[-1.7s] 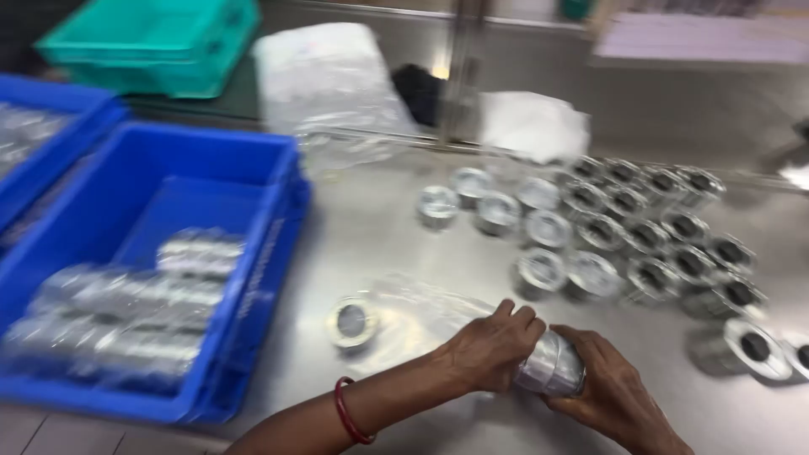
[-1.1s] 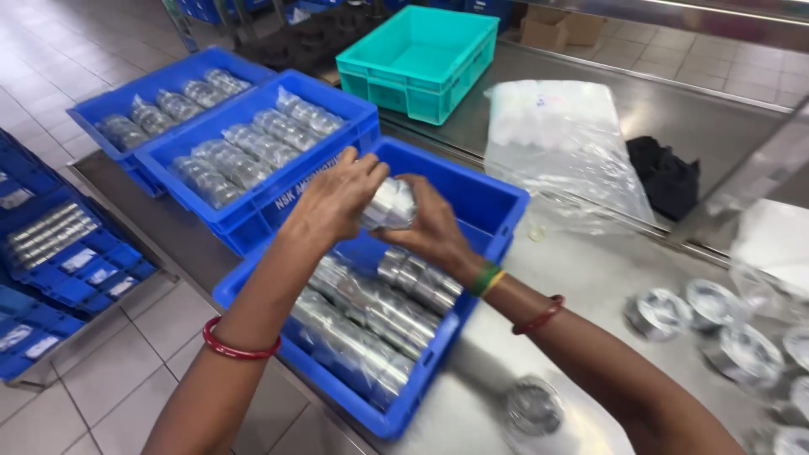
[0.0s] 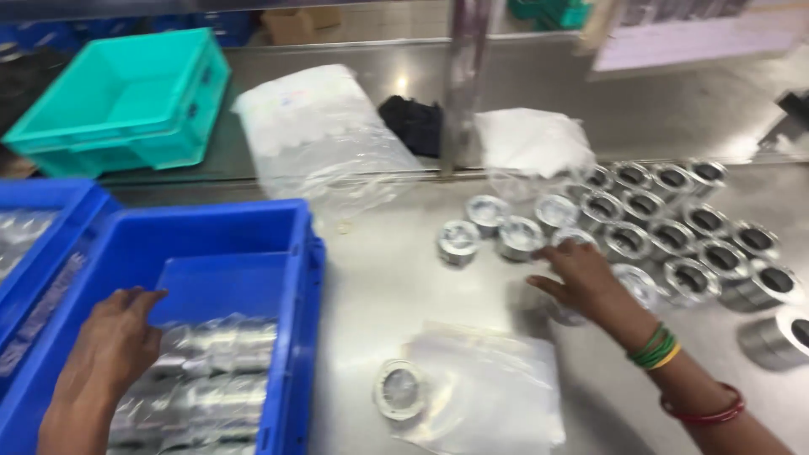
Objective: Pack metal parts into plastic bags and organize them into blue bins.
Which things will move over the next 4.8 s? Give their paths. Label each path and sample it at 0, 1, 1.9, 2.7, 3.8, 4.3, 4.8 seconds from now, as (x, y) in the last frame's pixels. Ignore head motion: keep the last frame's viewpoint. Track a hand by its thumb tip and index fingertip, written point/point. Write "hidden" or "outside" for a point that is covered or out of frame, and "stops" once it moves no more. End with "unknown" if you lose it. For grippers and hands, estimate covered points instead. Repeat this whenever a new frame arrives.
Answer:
stack of bagged metal rings: hidden hidden hidden (523, 264) (231, 309) (265, 331) (257, 320)
metal ring: hidden hidden hidden (761, 319) hidden hidden (768, 361)
left hand: (152, 334)/(167, 293) (499, 246)/(471, 213) (552, 219)/(543, 179) (506, 280)/(497, 239) (205, 340)/(212, 276) (251, 347)/(279, 294) (357, 446)/(366, 404)
right hand: (531, 285)/(535, 258) (556, 259)/(553, 228) (568, 306)/(555, 271) (536, 295)/(528, 238) (258, 335)/(239, 270) (248, 328)/(259, 311) (713, 346)/(734, 324)

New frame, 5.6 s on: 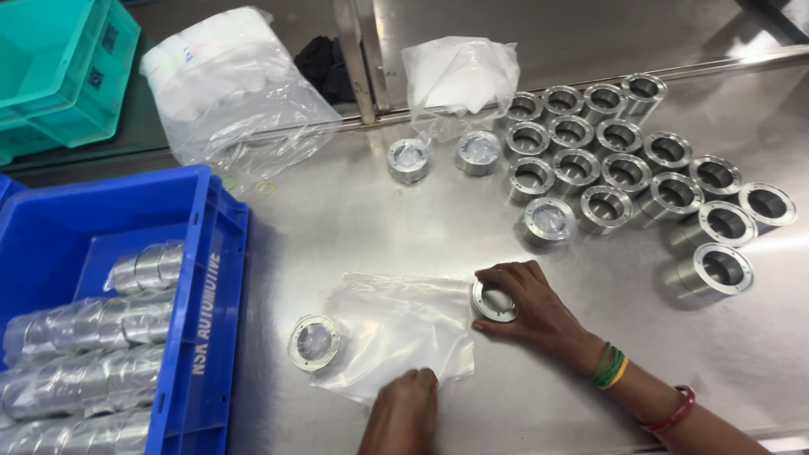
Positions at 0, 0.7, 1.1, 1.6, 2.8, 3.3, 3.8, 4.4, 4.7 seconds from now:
stack of bagged metal rings: hidden hidden hidden hidden hidden hidden hidden (515, 241) (516, 264)
metal ring: (496, 300) (455, 347) (452, 341) (442, 333) (538, 221) (529, 262) (533, 268) hidden hidden
bagged metal ring: (408, 159) (408, 159) (408, 159) (408, 159) (408, 159) (421, 198) hidden hidden hidden
bagged metal ring: (478, 152) (478, 152) (478, 152) (478, 152) (478, 152) (478, 152) (499, 149) hidden hidden
small clear plastic bag: (411, 341) (442, 371) (418, 339) (469, 361) hidden hidden hidden hidden hidden
left hand: (428, 390)/(425, 387) (427, 342)/(432, 352) (457, 319)/(454, 329) (430, 351)/(426, 324) (421, 196)/(398, 172) (439, 208)/(418, 157) (505, 172)/(506, 124) (502, 270)/(500, 212) (495, 300)/(515, 230)
right hand: (477, 328)/(480, 273) (442, 356)/(457, 324) (445, 362)/(441, 304) (460, 356)/(458, 354) (524, 237)/(538, 208) (526, 296)/(508, 251) (529, 303)/(508, 267) (527, 269)/(534, 227) (515, 307)/(523, 232)

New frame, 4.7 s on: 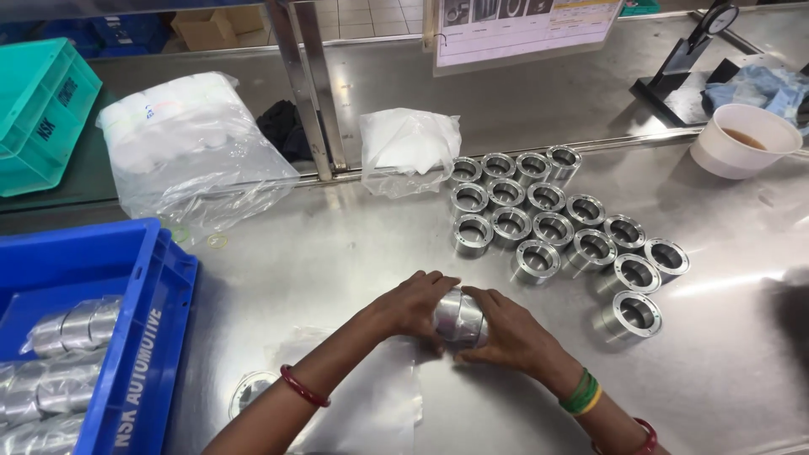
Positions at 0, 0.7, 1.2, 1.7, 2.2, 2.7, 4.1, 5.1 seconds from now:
stack of bagged metal rings: (458, 317) (71, 298) outside outside outside outside stops
metal ring: (631, 316) hidden hidden hidden hidden (652, 337) (413, 405) (410, 393)
small clear plastic bag: hidden hidden hidden hidden hidden (364, 411) (406, 434) (447, 416)
left hand: (440, 353)/(457, 283) (76, 325)/(73, 252) outside outside outside/(9, 326) outside (395, 411)/(389, 429) (413, 420)/(395, 392)
right hand: (457, 360)/(463, 286) (123, 329)/(87, 249) outside outside (204, 369)/(183, 346) (619, 355)/(686, 310) (410, 417)/(417, 383) (435, 420)/(439, 415)

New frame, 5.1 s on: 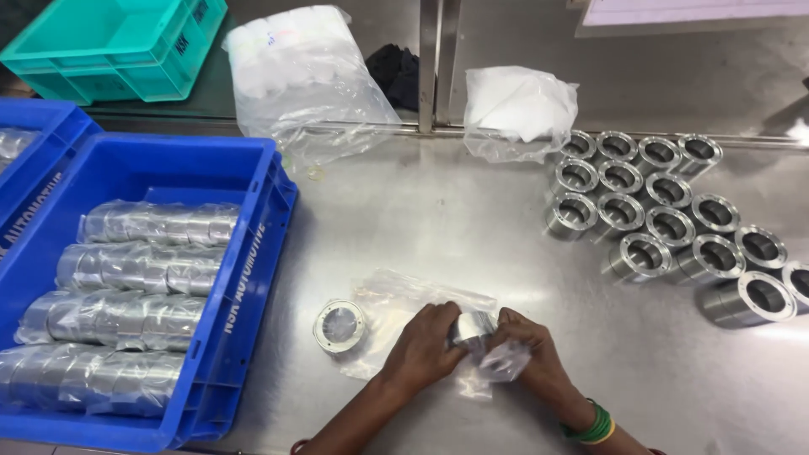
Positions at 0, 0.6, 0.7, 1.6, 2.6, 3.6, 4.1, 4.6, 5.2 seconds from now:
metal ring: (471, 329) (491, 286) (474, 266) (471, 212) stops
metal ring: (571, 215) (571, 215) (571, 215) (524, 306) (473, 323) (505, 239) (514, 222) stops
metal ring: (640, 258) (640, 258) (640, 258) (640, 258) (640, 258) (640, 258) (628, 249) (538, 319) (468, 356)
small clear plastic bag: hidden (413, 332) (413, 332) (426, 329) (508, 343) hidden hidden hidden hidden
left hand: (469, 353)/(456, 326) (497, 414)/(479, 349) (482, 415)/(481, 362) (479, 348)/(467, 350) (468, 356)/(458, 313) (457, 385)/(453, 366) (462, 388)/(448, 373) (451, 404)/(453, 381) (443, 346)/(435, 354)
right hand: (489, 359)/(493, 355) (499, 280)/(516, 262) (477, 257)/(487, 252) (503, 325)/(522, 280) (491, 342)/(492, 341) (517, 226)/(526, 225) (604, 253)/(641, 231) (513, 341)/(534, 292) (467, 347)/(488, 328)

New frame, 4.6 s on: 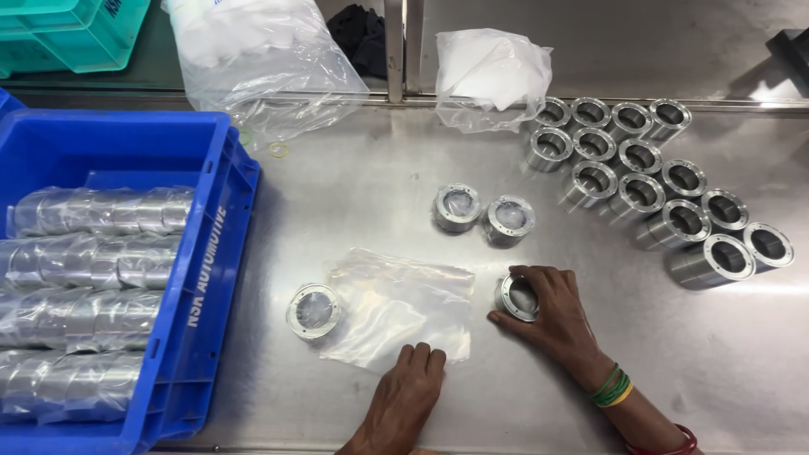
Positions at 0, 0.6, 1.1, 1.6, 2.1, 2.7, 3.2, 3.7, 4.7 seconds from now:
metal ring: (520, 297) (448, 336) (505, 320) (495, 297) (523, 264) (490, 163) stops
metal ring: (590, 183) (590, 183) (590, 183) (590, 183) (590, 183) (585, 180) (487, 320) (522, 303) (441, 314)
small clear plastic bag: (402, 310) (402, 324) (515, 326) (498, 320) hidden hidden hidden hidden hidden
small clear plastic bag: hidden hidden hidden hidden (397, 311) (402, 307) (412, 311) (410, 307) (464, 314)
left hand: (436, 384)/(437, 362) (426, 328)/(417, 337) (518, 343)/(505, 325) (492, 325)/(471, 295) (468, 383)/(461, 333) (451, 347)/(437, 346) (455, 319)/(449, 322) (443, 327)/(441, 328) (511, 327)/(504, 326)
right hand: (495, 319)/(514, 269) (450, 327)/(469, 307) (478, 335)/(477, 310) (498, 346)/(494, 312) (527, 252)/(538, 239) (553, 187)/(596, 160) (485, 323)/(479, 281) (496, 314)/(520, 279) (467, 327)/(481, 296)

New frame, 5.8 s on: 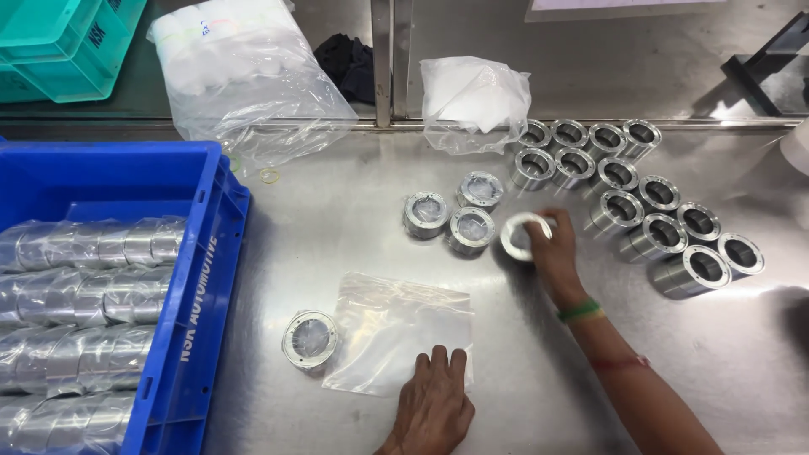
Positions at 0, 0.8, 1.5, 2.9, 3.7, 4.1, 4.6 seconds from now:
metal ring: (523, 236) (488, 218) stops
metal ring: (533, 168) (535, 227) (455, 339) (503, 274) (503, 263) stops
metal ring: (617, 212) (617, 212) (617, 212) (617, 212) (536, 314) (459, 338) (464, 347)
small clear plastic bag: (402, 334) (397, 334) (436, 355) hidden hidden hidden hidden
small clear plastic bag: hidden hidden hidden (400, 332) (400, 345) (438, 374) (497, 345)
left hand: (459, 399)/(454, 367) (451, 359)/(441, 363) (444, 325)/(434, 333) (462, 379)/(463, 351) (461, 346)/(450, 353) (436, 323)/(427, 328) (467, 371)/(461, 342)
right hand: (528, 221)/(534, 214) (510, 232)/(532, 204) (462, 326)/(471, 305) (502, 245)/(504, 243) (513, 326)/(532, 280) (465, 325)/(475, 310) (484, 356)/(477, 347)

